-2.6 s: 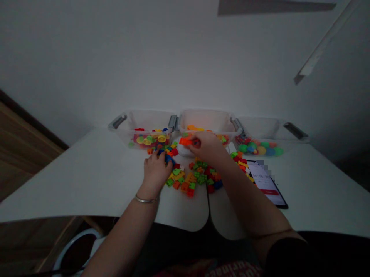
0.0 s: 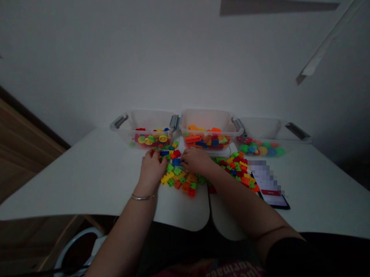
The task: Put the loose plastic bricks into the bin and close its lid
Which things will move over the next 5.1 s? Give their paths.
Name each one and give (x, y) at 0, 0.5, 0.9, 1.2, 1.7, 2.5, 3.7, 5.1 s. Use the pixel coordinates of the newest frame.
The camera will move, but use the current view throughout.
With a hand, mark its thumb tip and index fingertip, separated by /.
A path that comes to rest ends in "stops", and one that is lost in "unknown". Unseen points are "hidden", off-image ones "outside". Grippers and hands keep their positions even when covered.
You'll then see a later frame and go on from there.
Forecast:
long blue brick: (176, 162) (177, 161) (177, 161) (178, 160) (188, 136) (220, 126) (217, 130) (217, 130)
left hand: (164, 157)/(160, 151) (166, 156)/(165, 151) (166, 156)/(165, 150) (166, 156)/(165, 150) (169, 157)/(168, 150) (175, 160)/(176, 152) (167, 155)/(168, 150) (167, 158)/(166, 152)
right hand: (182, 163)/(182, 162) (184, 162)/(183, 159) (182, 164)/(185, 158) (183, 162)/(184, 157) (194, 141)/(194, 134) (226, 125)/(228, 123) (191, 144)/(189, 142) (184, 160)/(183, 159)

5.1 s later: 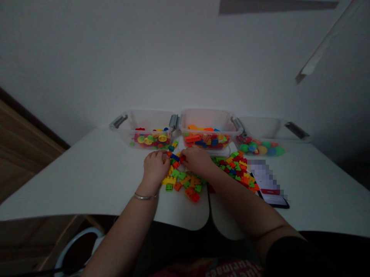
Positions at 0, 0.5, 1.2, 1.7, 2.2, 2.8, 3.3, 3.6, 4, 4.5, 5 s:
red brick: (183, 158) (185, 153) (179, 154) (178, 153) (178, 152) (187, 149) (222, 121) (222, 128) hidden hidden hidden
left hand: (167, 158)/(166, 152) (168, 157)/(169, 152) (177, 159)/(179, 150) (176, 158)/(178, 151) (175, 157)/(174, 152) (171, 158)/(175, 148) (174, 158)/(175, 152) (175, 159)/(176, 152) (176, 158)/(177, 152) stops
right hand: (184, 159)/(183, 159) (186, 152)/(186, 150) (181, 152)/(183, 151) (178, 155)/(180, 152) (178, 155)/(180, 151) (185, 152)/(186, 151) (224, 120)/(223, 119) (224, 126)/(223, 127) (220, 125)/(219, 125) (186, 144)/(183, 141) (178, 157)/(177, 152)

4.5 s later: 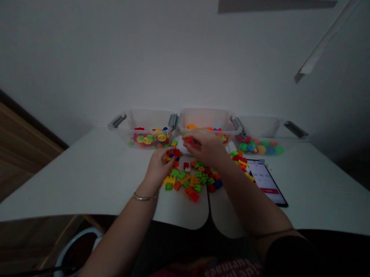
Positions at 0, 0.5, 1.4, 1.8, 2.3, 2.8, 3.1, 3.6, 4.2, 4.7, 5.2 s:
small red brick: (176, 152) (176, 152) (197, 129) (219, 123) hidden hidden hidden hidden hidden hidden hidden
small yellow brick: hidden hidden (178, 154) (178, 154) (178, 154) (178, 154) (178, 155) (181, 157) (183, 159) stops
right hand: (185, 143)/(182, 140) (177, 156)/(176, 151) (197, 133)/(196, 128) (219, 123)/(218, 123) (217, 127)/(215, 129) (192, 136)/(188, 134) (181, 156)/(178, 155) (183, 158)/(178, 154) (183, 157)/(182, 158) (187, 154)/(184, 155) (187, 153)/(185, 155)

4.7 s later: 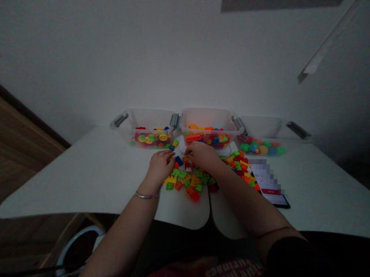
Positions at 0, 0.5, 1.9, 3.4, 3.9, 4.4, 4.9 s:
small green brick: hidden hidden hidden hidden hidden (183, 156) (183, 148)
left hand: (174, 158)/(175, 155) (172, 156)/(175, 153) (179, 157)/(179, 146) (177, 155)/(179, 149) (175, 155)/(178, 149) (175, 159)/(176, 155) (175, 160)/(175, 153)
right hand: (188, 154)/(186, 155) (188, 153)/(187, 155) (220, 124)/(219, 127) (189, 145)/(187, 147) (185, 156)/(181, 153) (184, 158)/(183, 156) (185, 150)/(182, 146)

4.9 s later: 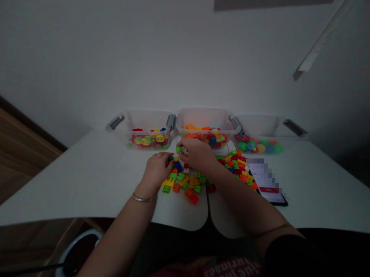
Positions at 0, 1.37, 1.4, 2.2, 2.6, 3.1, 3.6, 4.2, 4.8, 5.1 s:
small yellow brick: (176, 159) (176, 159) (176, 159) (177, 159) (183, 159) (184, 158) (198, 132) (223, 127) (221, 129) (220, 130)
right hand: (181, 152)/(178, 148) (227, 125)/(225, 126) (227, 125)/(225, 126) (181, 157)/(175, 158) (183, 158)/(182, 158) (183, 160)/(183, 158) (197, 134)/(194, 131) (224, 126)/(223, 128) (212, 123)/(207, 120) (186, 141)/(183, 138)

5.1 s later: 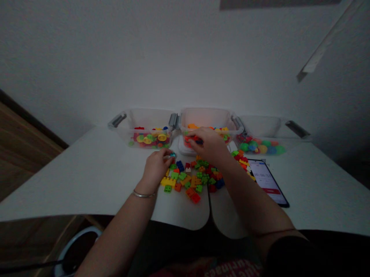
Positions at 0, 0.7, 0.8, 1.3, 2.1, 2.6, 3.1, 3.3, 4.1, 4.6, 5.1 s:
small teal brick: (173, 155) (176, 153) (177, 153) (180, 147) (222, 126) (217, 126) (211, 126) stops
small orange brick: hidden hidden hidden hidden hidden hidden (177, 161) (177, 161) (180, 161) (182, 149) (219, 121)
left hand: (171, 158)/(171, 155) (175, 156)/(176, 150) (176, 156)/(176, 150) (174, 152)/(172, 147) (171, 157)/(170, 162) (172, 158)/(170, 163) (172, 162)/(176, 161) (174, 161)/(178, 161) (175, 162)/(180, 164) (168, 158)/(170, 156) (170, 161)/(169, 161)
right hand: (190, 140)/(186, 136) (178, 155)/(177, 153) (180, 155)/(178, 152) (182, 150)/(182, 146) (224, 123)/(223, 125) (211, 127)/(215, 133) (213, 122)/(209, 121) (195, 136)/(192, 137) (179, 162)/(182, 158) (184, 151)/(184, 148) (219, 122)/(219, 122)

